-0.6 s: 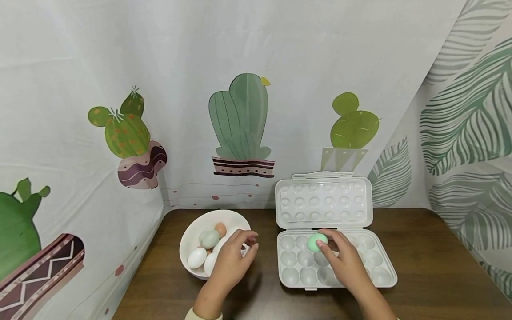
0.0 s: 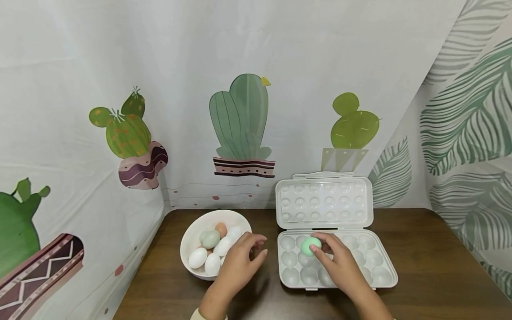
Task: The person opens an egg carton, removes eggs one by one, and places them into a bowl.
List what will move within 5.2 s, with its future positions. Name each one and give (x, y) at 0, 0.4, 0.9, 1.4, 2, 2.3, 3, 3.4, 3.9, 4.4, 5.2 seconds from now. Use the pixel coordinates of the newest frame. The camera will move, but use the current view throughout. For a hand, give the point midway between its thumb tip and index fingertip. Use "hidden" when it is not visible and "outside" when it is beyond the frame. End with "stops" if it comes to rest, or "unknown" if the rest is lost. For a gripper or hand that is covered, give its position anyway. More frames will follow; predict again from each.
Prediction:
bright green egg: (311, 246) (307, 249) (301, 253) (296, 257) (292, 259) (291, 259) (289, 259) (289, 259) (288, 259) (275, 251) (257, 240)
left hand: (261, 245) (268, 250) (274, 254) (280, 258) (283, 260) (284, 259) (285, 258) (284, 259) (283, 259) (272, 251) (254, 240)
right hand: (305, 240) (300, 243) (294, 248) (289, 252) (285, 255) (285, 255) (285, 256) (285, 256) (284, 256) (287, 252) (291, 252)

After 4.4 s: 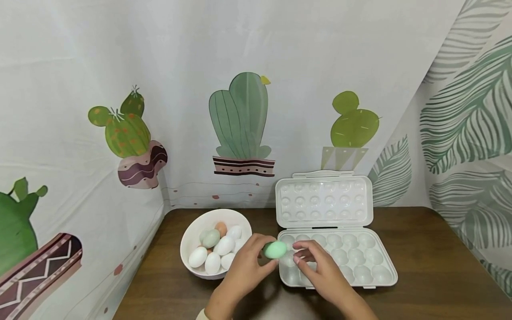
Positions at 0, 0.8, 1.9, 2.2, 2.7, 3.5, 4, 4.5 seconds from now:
bright green egg: (275, 250) (257, 239) (241, 234) (239, 235) (239, 239) (239, 246) stops
left hand: (272, 250) (254, 239) (239, 233) (236, 234) (236, 238) (236, 243) stops

